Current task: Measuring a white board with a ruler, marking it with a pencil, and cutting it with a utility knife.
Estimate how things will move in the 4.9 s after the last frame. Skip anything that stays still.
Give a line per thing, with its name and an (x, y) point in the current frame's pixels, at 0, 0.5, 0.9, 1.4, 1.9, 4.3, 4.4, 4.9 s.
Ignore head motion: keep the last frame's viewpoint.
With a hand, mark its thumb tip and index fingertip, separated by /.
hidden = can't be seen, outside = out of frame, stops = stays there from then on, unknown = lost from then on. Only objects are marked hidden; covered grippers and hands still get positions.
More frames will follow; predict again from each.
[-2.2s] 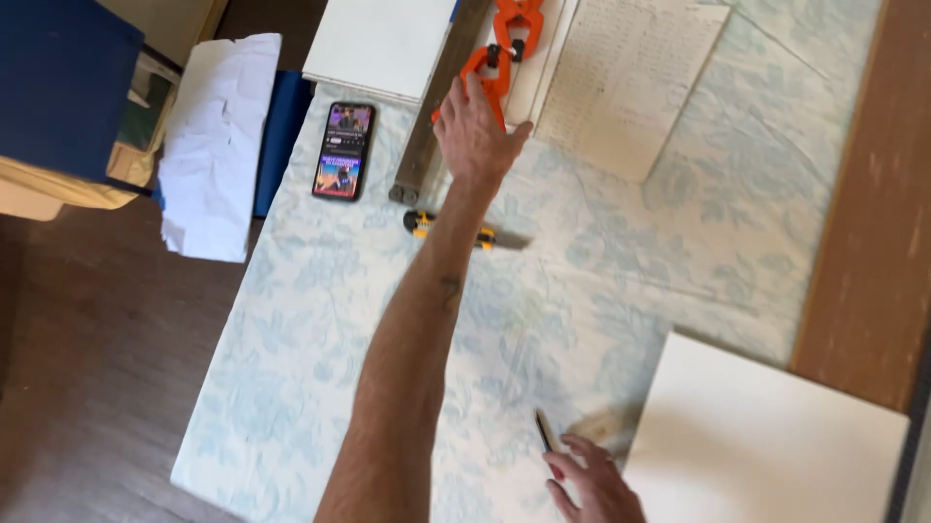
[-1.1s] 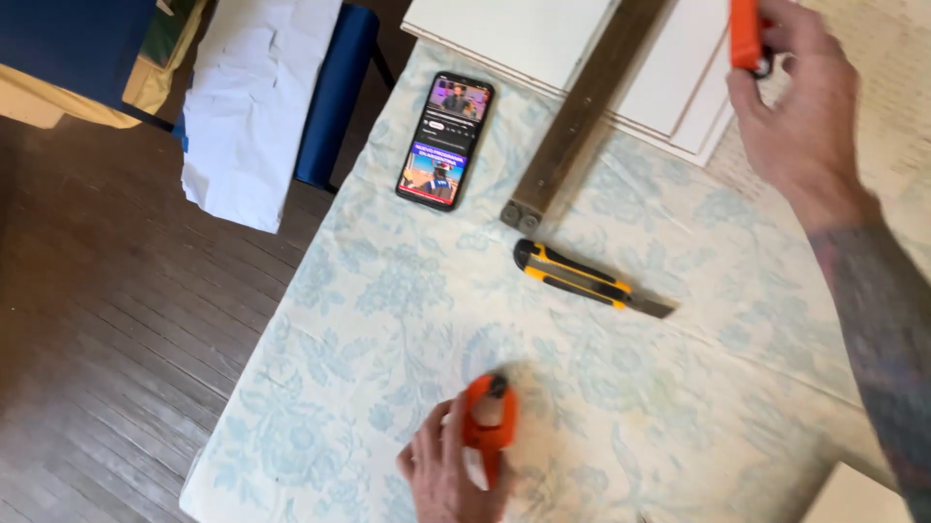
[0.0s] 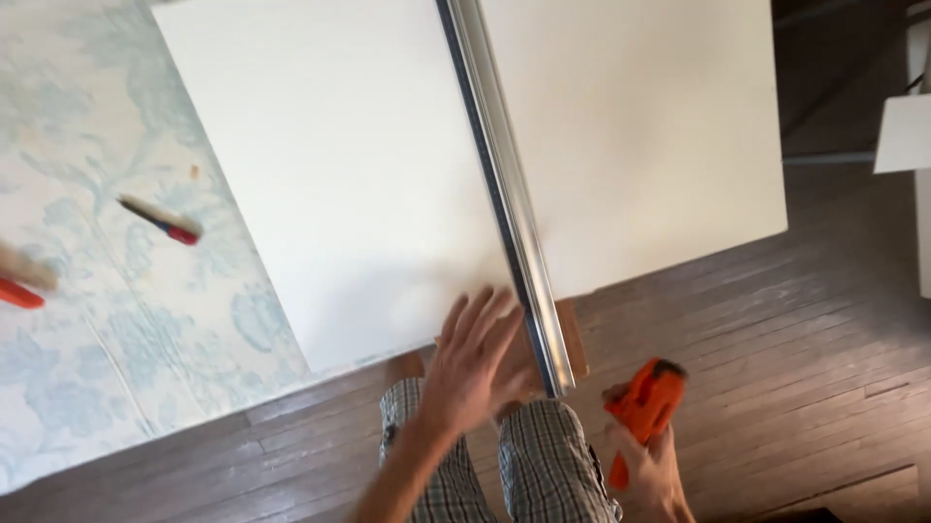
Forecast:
orange spring clamp: (644, 408) (619, 385) (599, 391) (585, 387) (582, 381) (632, 506) (598, 470) (566, 407)
long aluminium ruler with blue scale: (492, 145) (492, 145) (498, 174) (500, 187) stops
left hand: (533, 378)/(523, 311) (519, 327)/(501, 251) (523, 335)/(509, 258) (532, 336)/(524, 257) (528, 331)/(521, 252) stops
right hand: (604, 437)/(609, 397) (584, 388)/(595, 363) (558, 406)/(585, 361) (564, 401)/(579, 355) (561, 391)/(576, 351) (606, 507)/(610, 504) (586, 481)/(594, 485) (547, 414)/(555, 421)

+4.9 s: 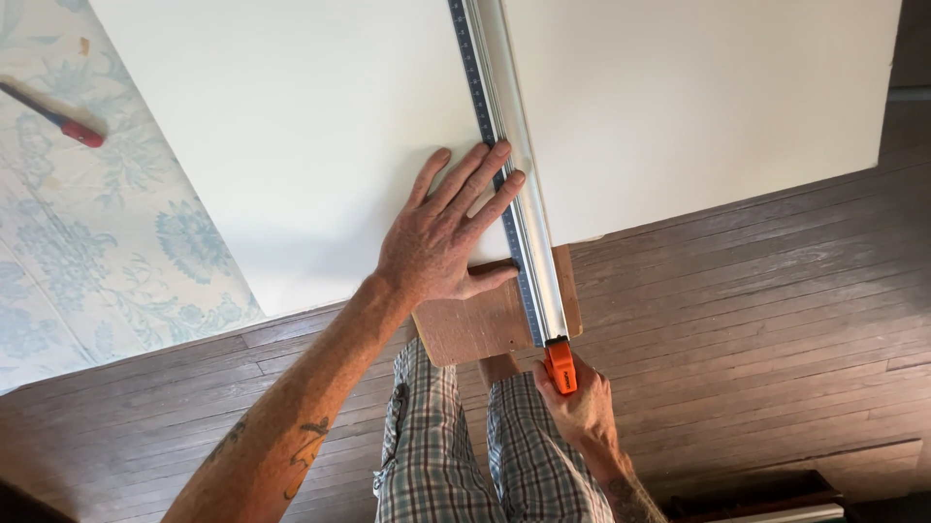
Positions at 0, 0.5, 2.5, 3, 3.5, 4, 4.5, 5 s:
orange spring clamp: hidden hidden outside (28, 113) outside outside outside outside
orange spring clamp: (560, 366) (552, 350) (556, 335) stops
left hand: (519, 273)/(520, 171) (515, 273)/(518, 173) (27, 86)/outside outside/(17, 96) outside outside outside outside

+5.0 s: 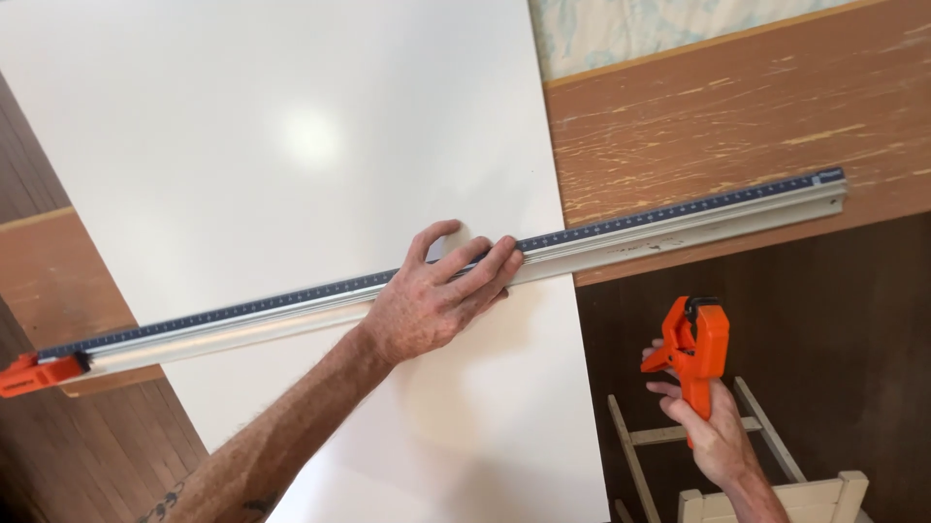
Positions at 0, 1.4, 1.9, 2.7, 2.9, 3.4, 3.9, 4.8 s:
orange spring clamp: (692, 353) (655, 283) (659, 274) (656, 274) (658, 275) (650, 281) stops
left hand: (510, 277)/(519, 252) (504, 293)/(514, 266) (506, 290)/(516, 265) (509, 290)/(521, 260) (509, 290)/(521, 260) (507, 282)/(517, 257) outside outside
right hand: (670, 399)/(653, 346) (627, 320)/(624, 309) (629, 313)/(628, 300) (626, 309)/(633, 301) (623, 313)/(641, 297) (676, 319)/(693, 279) (766, 373)/(785, 337) outside

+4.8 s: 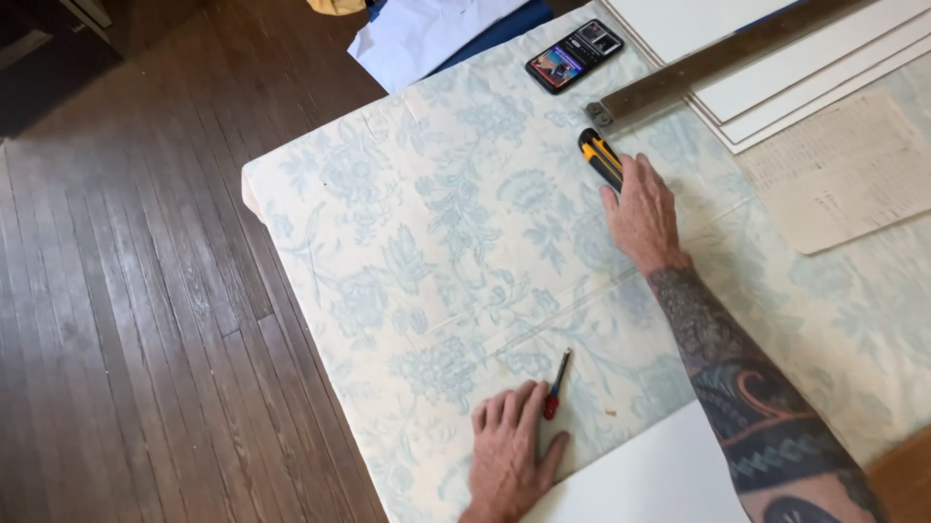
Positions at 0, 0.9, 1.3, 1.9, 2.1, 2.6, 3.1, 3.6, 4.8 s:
yellow and black utility knife: (608, 166) outside outside outside outside outside outside outside outside
left hand: (567, 434)/(543, 381) (621, 486)/(610, 452) outside outside outside outside outside outside outside
right hand: (601, 187)/(617, 160) outside outside outside outside outside outside outside outside

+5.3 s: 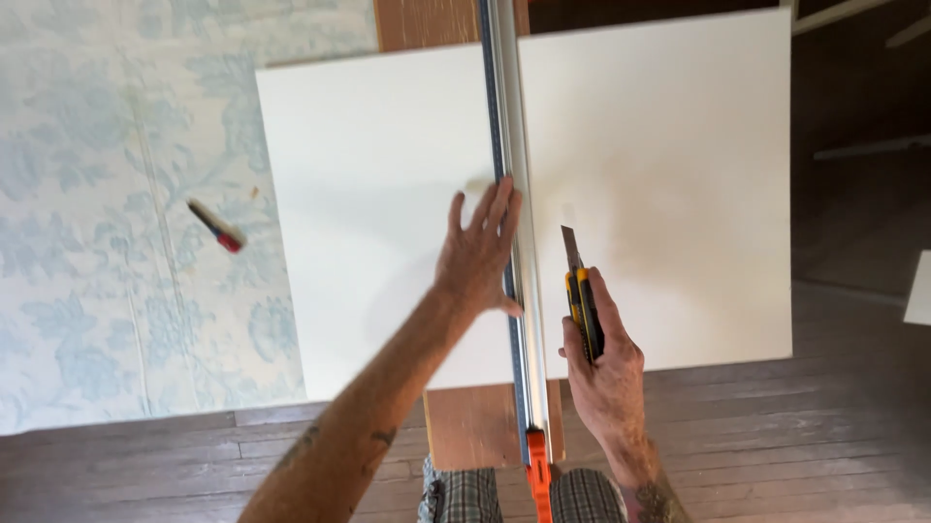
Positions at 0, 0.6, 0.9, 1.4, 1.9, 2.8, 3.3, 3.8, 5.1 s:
yellow and black utility knife: (582, 298) (548, 124) (540, 77) (532, 80) (531, 81) (530, 121) (532, 170) (534, 220) (544, 353)
right hand: (569, 325)/(597, 276) (550, 147)/(561, 99) (541, 106)/(549, 53) (536, 99)/(537, 42) (532, 106)/(538, 48) (535, 148)/(538, 95) (538, 194)/(537, 144) (541, 247)/(544, 197) (542, 390)/(552, 345)

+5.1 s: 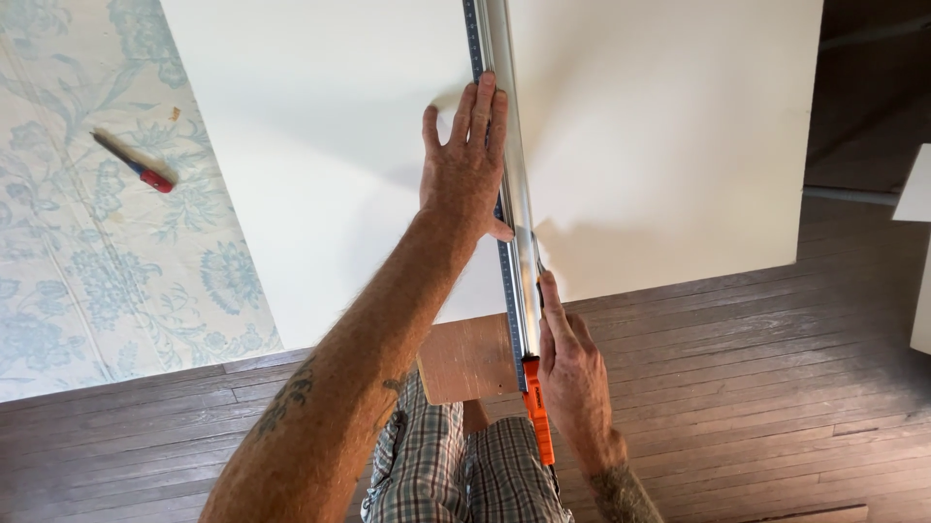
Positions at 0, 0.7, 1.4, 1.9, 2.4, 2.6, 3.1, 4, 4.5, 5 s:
yellow and black utility knife: (543, 288) (550, 367) outside outside outside outside (522, 73) (538, 245) (548, 335) (580, 298)
right hand: (541, 326)/(551, 279) (556, 403)/(559, 356) outside outside outside (524, 19)/outside (532, 103)/(529, 39) (544, 281)/(550, 231) (552, 368)/(555, 319) (572, 328)/(588, 279)

